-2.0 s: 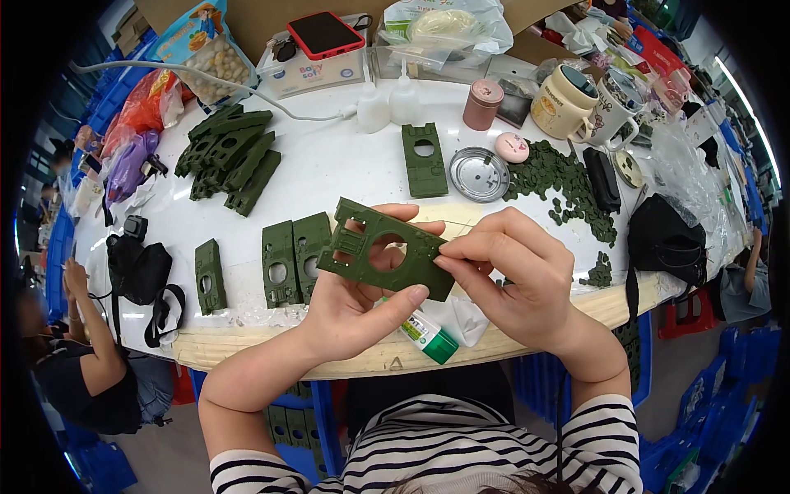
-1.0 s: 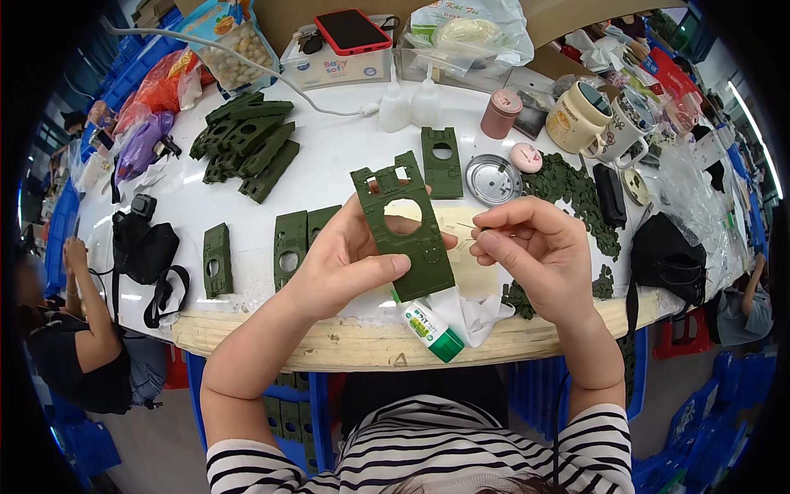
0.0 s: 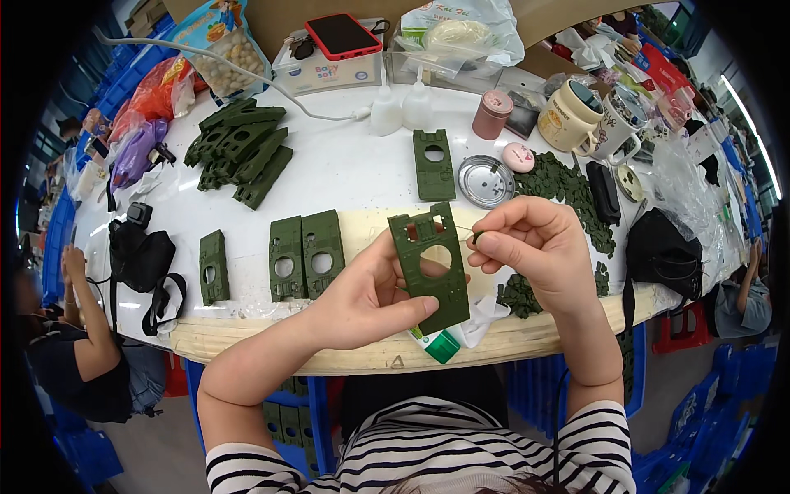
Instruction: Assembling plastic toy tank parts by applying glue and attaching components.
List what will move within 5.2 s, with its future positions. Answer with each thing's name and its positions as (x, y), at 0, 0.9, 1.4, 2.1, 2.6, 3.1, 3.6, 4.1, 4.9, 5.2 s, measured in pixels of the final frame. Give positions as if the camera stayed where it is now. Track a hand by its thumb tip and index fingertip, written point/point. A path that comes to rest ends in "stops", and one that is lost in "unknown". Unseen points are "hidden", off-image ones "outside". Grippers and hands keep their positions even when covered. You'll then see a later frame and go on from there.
green toy tank hull: (432, 268) (445, 284) (443, 286) (441, 286) (450, 296) (451, 331) (400, 273) (399, 260) (399, 253) (364, 214)
small green plastic hatch: (478, 237) (447, 262) (445, 262) (444, 262) hidden hidden hidden hidden hidden hidden
small green plastic hatch: hidden hidden hidden hidden hidden hidden hidden hidden (592, 234) (475, 203)
left hand: (431, 304)/(442, 226) (456, 328)/(460, 254) (457, 325)/(459, 256) (454, 326)/(458, 262) (452, 333)/(465, 259) (425, 354)/(465, 298) (428, 330)/(420, 217) (425, 298)/(424, 212) (419, 285)/(421, 207) (386, 241)/(380, 171)
right hand: (485, 241)/(474, 226) (456, 272)/(463, 263) (454, 270)/(461, 261) (454, 270)/(470, 262) (468, 270)/(479, 239) (482, 354)/(444, 269) (433, 322)/(467, 230) (601, 266)/(605, 256) (599, 241)/(600, 236) (491, 214)/(483, 196)

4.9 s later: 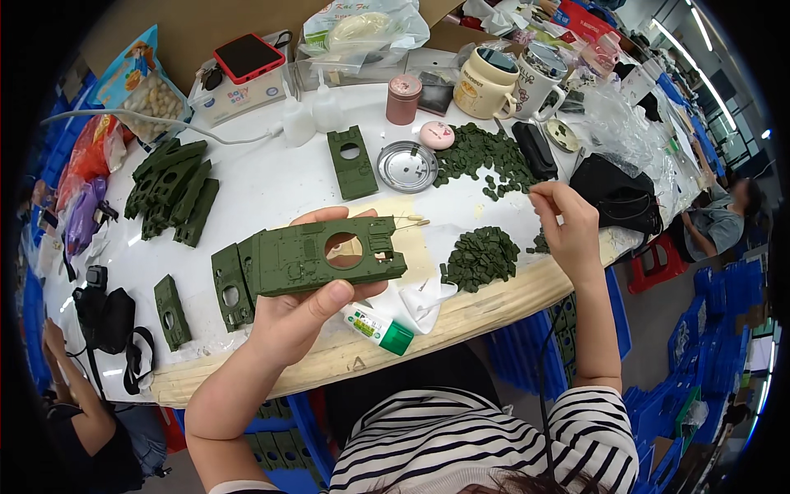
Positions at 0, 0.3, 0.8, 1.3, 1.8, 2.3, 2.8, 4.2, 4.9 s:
green toy tank hull: (325, 256) (283, 226) (302, 236) (307, 238) (315, 242) (317, 244) (318, 244) (300, 242) (309, 233)
small green plastic hatch: (530, 193) (390, 189) (392, 219) (381, 241) (376, 259) (373, 259) (373, 259) hidden hidden
left hand: (347, 282)/(340, 206) (306, 247)/(294, 180) (340, 263)/(319, 194) (344, 263)/(329, 197) (353, 273)/(342, 198) (354, 277)/(342, 198) (357, 277)/(341, 199) (337, 278)/(328, 196) (336, 271)/(333, 195)
right hand: (538, 198)/(538, 193) (410, 197)/(395, 180) (406, 217)/(400, 206) (396, 247)/(398, 235) (388, 263)/(396, 252) (387, 262)/(395, 253) (388, 261)/(399, 252) (384, 283)/(364, 260) (378, 292)/(362, 195)

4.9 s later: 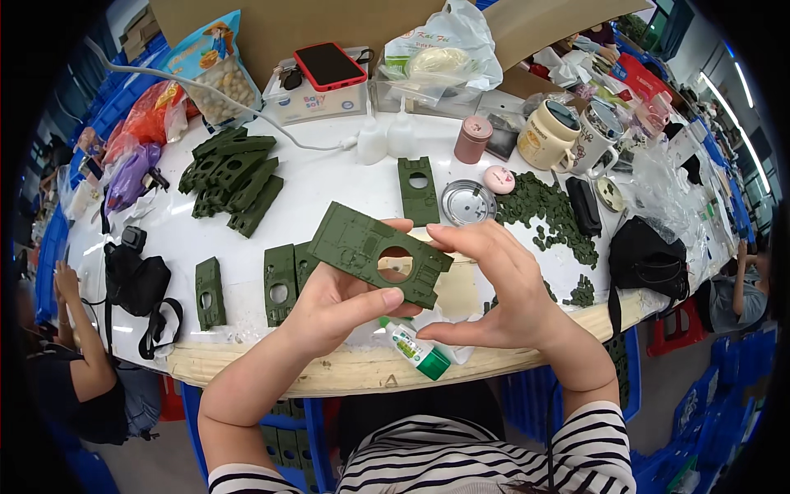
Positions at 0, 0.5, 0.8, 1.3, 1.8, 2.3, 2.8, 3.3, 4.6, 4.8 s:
green toy tank hull: (377, 253) (388, 233) (285, 231) (246, 294) stops
left hand: (398, 294)/(400, 222) (362, 243)/(391, 219) (257, 229)/(285, 206) (233, 285)/(232, 265) (237, 280)/(230, 257) (276, 260)/(273, 238) outside outside (238, 302)/(217, 285) (213, 294)/(184, 280)
right hand: (429, 318)/(437, 230) (419, 293)/(441, 217) (428, 290)/(454, 211) (437, 274)/(441, 221) outside/(474, 481) outside/(506, 466) (306, 487)/(306, 472) outside (483, 366)/(493, 362) (474, 379)/(486, 372)

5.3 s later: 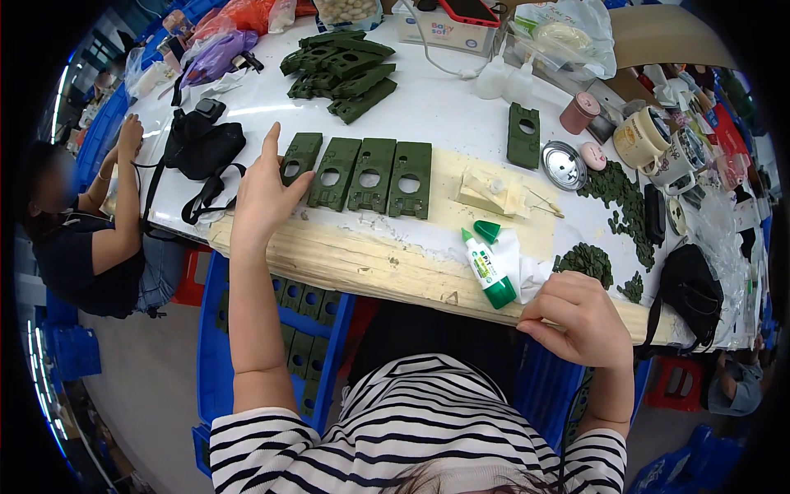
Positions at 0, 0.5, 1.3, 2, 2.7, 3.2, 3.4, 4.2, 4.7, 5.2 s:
green toy tank hull: (410, 179) (410, 179) (490, 280) (473, 261) (497, 219) (493, 202) (488, 204) (487, 209) (485, 208) (479, 199)
small round green hatch: hidden hidden hidden hidden hidden (609, 159) (570, 190) (557, 199) (560, 194) (563, 181)
left hand: (308, 171)/(277, 129) (313, 168)/(294, 136) (449, 320)/(462, 302) (498, 298)/(479, 218) (507, 247)/(525, 184) (508, 225)/(516, 164) (504, 229)/(511, 165) (503, 234)/(508, 173) (505, 235)/(506, 169) (504, 223)/(497, 152)
right hand: (523, 327)/(536, 317) (522, 322)/(535, 315) (525, 260)/(509, 226) (555, 244)/(528, 235) (599, 203)/(601, 197) (613, 168)/(611, 159) (572, 198)/(568, 176) (562, 210)/(557, 187) (566, 204)/(560, 184) (570, 185)/(568, 163)

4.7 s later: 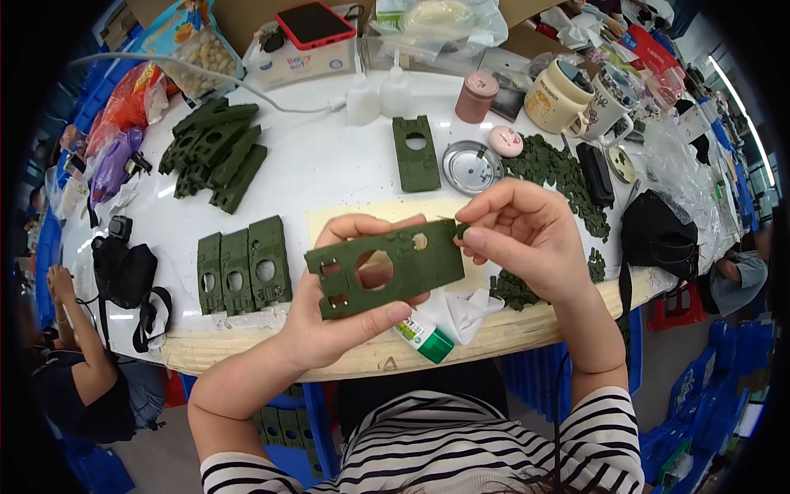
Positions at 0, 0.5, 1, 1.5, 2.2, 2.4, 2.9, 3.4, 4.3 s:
green toy tank hull: (386, 267) (375, 260) (371, 263) (377, 272) (383, 279) (384, 279) (383, 280) (383, 269) (382, 265)
small round green hatch: (462, 231) (454, 225) (442, 229) (433, 241) (428, 248) (426, 248) (423, 249) hidden hidden
left hand: (405, 310)/(386, 227) (400, 297)/(370, 212) (399, 300)/(365, 220) (406, 310)/(379, 228) (411, 314)/(388, 236) (410, 314)/(390, 239) (412, 314)/(388, 244) (399, 312)/(381, 219) (395, 309)/(377, 210)
right hand: (471, 242)/(459, 218) (465, 228)/(456, 198) (453, 236)/(447, 219) (445, 254)/(446, 239) (440, 261)/(441, 252) (438, 258)/(442, 250) (438, 256)/(449, 251) (481, 219)/(497, 219) (496, 279)/(499, 270)

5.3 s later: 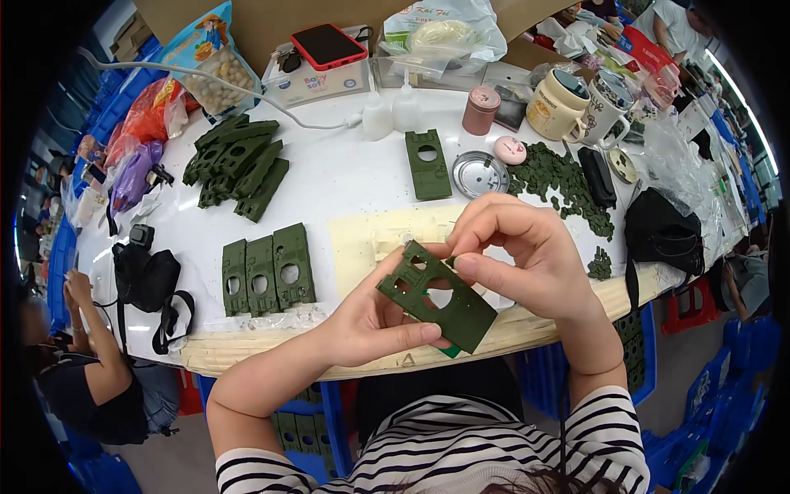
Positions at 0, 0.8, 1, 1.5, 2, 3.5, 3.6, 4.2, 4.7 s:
green toy tank hull: (438, 298) (424, 298) (423, 297) (422, 296) (435, 302) (400, 294) (399, 295) (402, 288) (370, 236)
small green plastic hatch: (451, 263) (420, 287) (417, 287) (415, 287) hidden hidden hidden hidden hidden
left hand: (438, 330)/(448, 247) (443, 332)/(446, 249) (443, 328)/(444, 246) (441, 327)/(436, 241) (440, 338)/(446, 250) (429, 336)/(411, 247) (429, 336)/(411, 248) (429, 329)/(422, 242) (391, 268)/(373, 181)
right hand: (463, 263)/(463, 258) (434, 295)/(443, 286) (431, 295)/(443, 286) (431, 294)/(440, 285) (435, 288)/(446, 270) (595, 248)/(603, 249) (595, 247)/(602, 248) (593, 256)/(600, 255) (496, 230)/(488, 217)

